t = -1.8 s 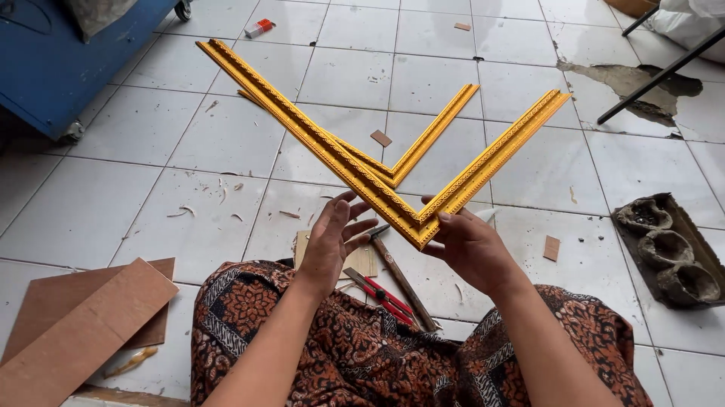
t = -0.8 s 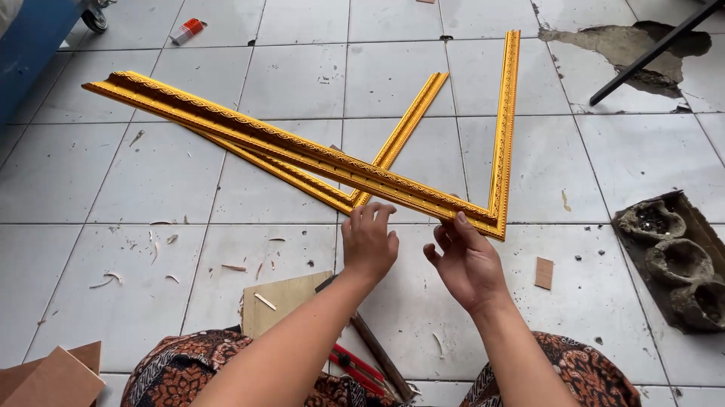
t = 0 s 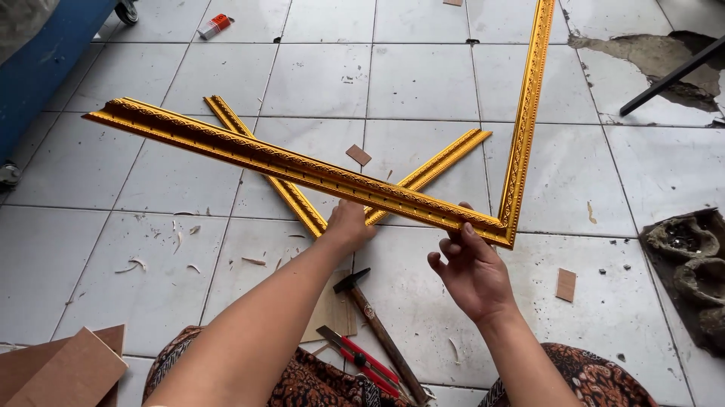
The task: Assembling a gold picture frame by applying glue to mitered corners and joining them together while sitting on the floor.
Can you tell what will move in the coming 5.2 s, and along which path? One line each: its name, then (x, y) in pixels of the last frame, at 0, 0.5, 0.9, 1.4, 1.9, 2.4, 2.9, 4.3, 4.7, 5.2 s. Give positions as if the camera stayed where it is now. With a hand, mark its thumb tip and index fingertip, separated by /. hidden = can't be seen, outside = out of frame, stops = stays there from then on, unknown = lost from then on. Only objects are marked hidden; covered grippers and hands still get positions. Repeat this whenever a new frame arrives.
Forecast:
gold L-shaped frame half: (334, 182) (367, 127) (359, 133) (350, 140) (410, 114) (403, 136) (315, 214) (442, 153) (426, 147) (418, 149)
gold L-shaped frame half: (317, 224) (257, 174) (310, 216) (323, 242) (239, 196) (229, 203) (222, 184) (222, 201) (209, 199) (211, 195)
left hand: (368, 229)/(359, 218) (292, 174)/(280, 161) (278, 230)/(264, 225) (286, 251)/(271, 242) (242, 225)/(246, 210) (255, 227)/(263, 213) (309, 223)/(313, 196) (383, 281)/(385, 249) (386, 267)/(382, 248) (392, 264)/(384, 246)
right hand: (470, 224)/(465, 228) (507, 224)/(504, 213) (495, 229)/(491, 219) (473, 231)/(470, 227) (504, 232)/(499, 225) (500, 235)/(496, 227) (452, 230)/(439, 227) (429, 258)/(442, 242) (412, 254)/(427, 239) (407, 246)/(415, 258)

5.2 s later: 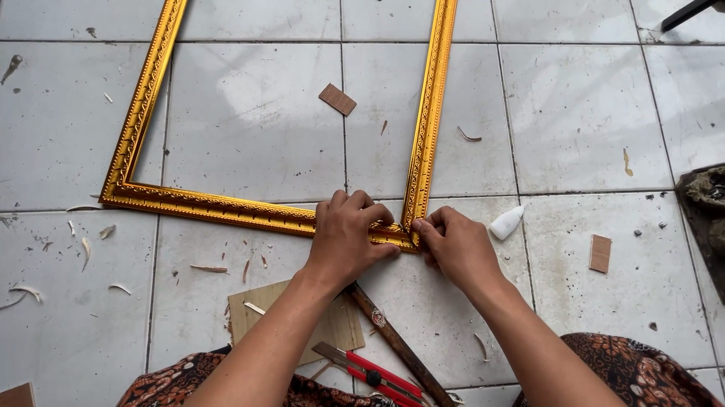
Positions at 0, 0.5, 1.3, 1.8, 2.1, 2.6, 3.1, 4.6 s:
gold L-shaped frame half: (433, 88) (433, 90) (430, 95) (428, 93) (426, 91) (427, 81) (411, 79) (404, 87)
gold L-shaped frame half: (119, 179) (119, 180) (126, 171) (120, 174) (115, 176) (114, 183) (96, 195) (95, 195)
small white glue bottle: (506, 223) (506, 223) (506, 223) (506, 223) (506, 223) (504, 223) (452, 254) (421, 266)
left hand: (399, 246)/(387, 223) (399, 247)/(389, 222) (399, 245)/(394, 223) (400, 246)/(401, 215) (396, 249)/(414, 230) (395, 247)/(412, 232) (393, 240)/(410, 224) (394, 243)/(410, 225)
right hand: (420, 224)/(426, 235) (417, 221)/(427, 238) (415, 223)/(424, 239) (419, 225)/(423, 246) (424, 251)/(419, 256) (521, 220)/(532, 230) (446, 253)/(457, 258) (421, 280)/(432, 276)

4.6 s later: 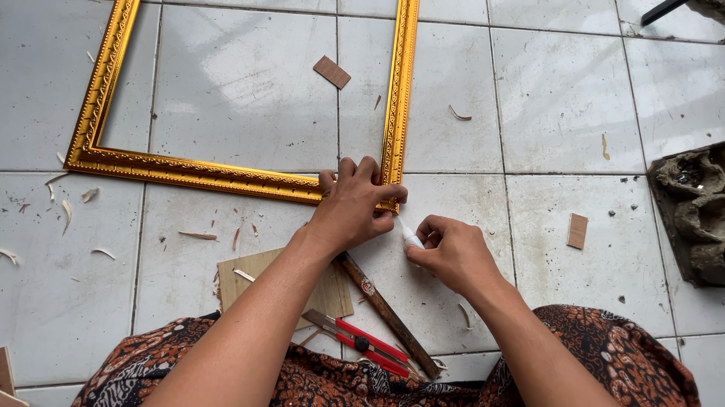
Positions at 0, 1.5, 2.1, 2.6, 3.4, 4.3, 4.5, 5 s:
gold L-shaped frame half: (402, 59) (404, 57) (402, 49) (420, 52) (422, 56) (430, 55) stops
gold L-shaped frame half: (84, 144) (86, 143) (84, 143) (97, 111) (96, 109) (113, 118) stops
small white glue bottle: (411, 237) (463, 194) stops
left hand: (385, 214)/(401, 198) (383, 216)/(401, 199) (379, 217)/(399, 200) (381, 216)/(396, 201) (380, 215)/(396, 191) (385, 216)/(389, 183) (388, 215)/(388, 185) (385, 214)/(396, 180)
right hand: (410, 250)/(421, 248) (400, 228)/(415, 203) (414, 230)/(417, 212) (416, 231)/(417, 219) (417, 230)/(417, 219) (454, 230)/(468, 213) (430, 241)/(426, 212) (424, 239)/(424, 206)

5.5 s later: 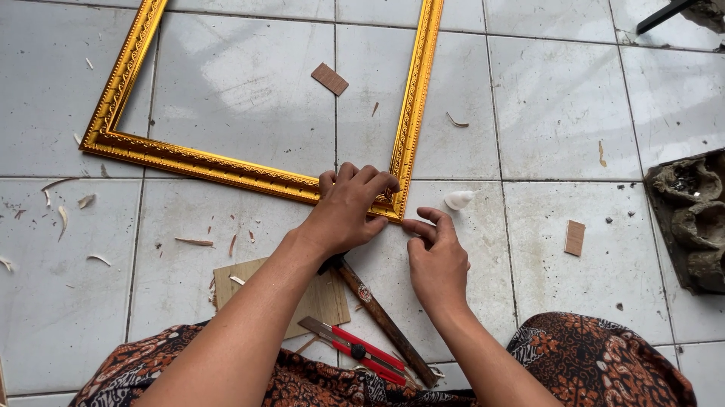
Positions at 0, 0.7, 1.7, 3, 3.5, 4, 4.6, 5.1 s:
gold L-shaped frame half: (423, 62) (421, 63) (413, 67) (409, 72) stops
small white glue bottle: (459, 200) (459, 200) (454, 203) (407, 245) (407, 245) (406, 245) (406, 245) (422, 243)
left hand: (382, 221)/(394, 187) (381, 221)/(399, 188) (375, 220)/(396, 206) stops
right hand: (418, 246)/(420, 213) (414, 245)/(419, 214) (448, 202)/(454, 194) (407, 260)/(417, 251) (407, 257)/(417, 252) (408, 257)/(416, 254) (408, 256)/(417, 254) (418, 250)/(429, 241)

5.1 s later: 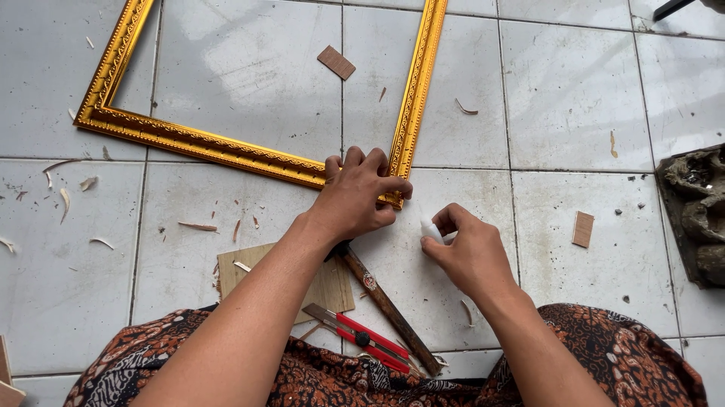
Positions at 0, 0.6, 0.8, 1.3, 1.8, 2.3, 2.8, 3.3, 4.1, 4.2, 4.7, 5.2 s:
small white glue bottle: (432, 232) (465, 195) (465, 195) (465, 195) (465, 195) (465, 195) (465, 195) (465, 195) (465, 195) (465, 195) (474, 186) (436, 183)
left hand: (384, 209)/(406, 193) (383, 210)/(405, 194) (381, 211)/(405, 195) (379, 212)/(403, 196) (378, 211)/(401, 197) (380, 212)/(402, 198) (394, 209)/(402, 196) (410, 181)/(393, 199) (349, 141)/(349, 138) (359, 167)/(357, 162) (380, 198)/(375, 178) (380, 207)/(376, 180)
right hand: (428, 240)/(439, 230) (449, 212)/(478, 207) (398, 221)/(420, 213) (409, 232)/(413, 205) (406, 215)/(413, 208) (428, 222)/(416, 208) (446, 222)/(435, 213) (491, 223)/(468, 231) (500, 214)/(493, 223) (478, 215)/(510, 206) (458, 181)/(453, 179) (421, 179)/(410, 184)

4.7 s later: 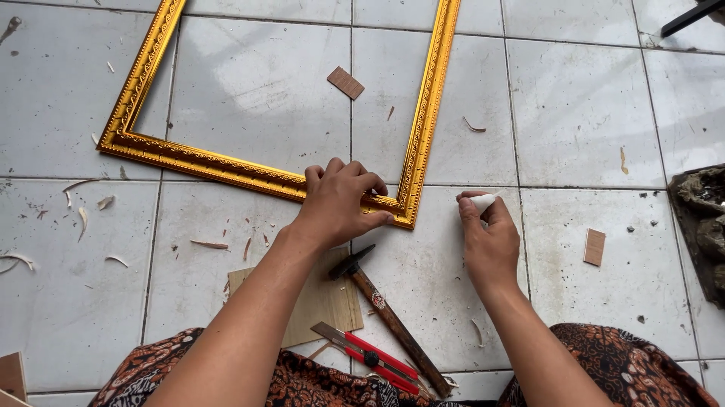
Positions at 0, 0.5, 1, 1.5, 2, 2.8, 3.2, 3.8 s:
small white glue bottle: (481, 203) (444, 201) (433, 206) (435, 217) (435, 219) (429, 226) stops
left hand: (389, 216)/(383, 195) (389, 224)/(385, 197) (391, 222)/(402, 180) (397, 223)/(403, 193) stops
right hand: (465, 199)/(461, 196) (429, 198)/(418, 202) (420, 202)/(414, 206) (422, 213)/(420, 215) (423, 227)/(432, 218) (417, 232)/(425, 226) stops

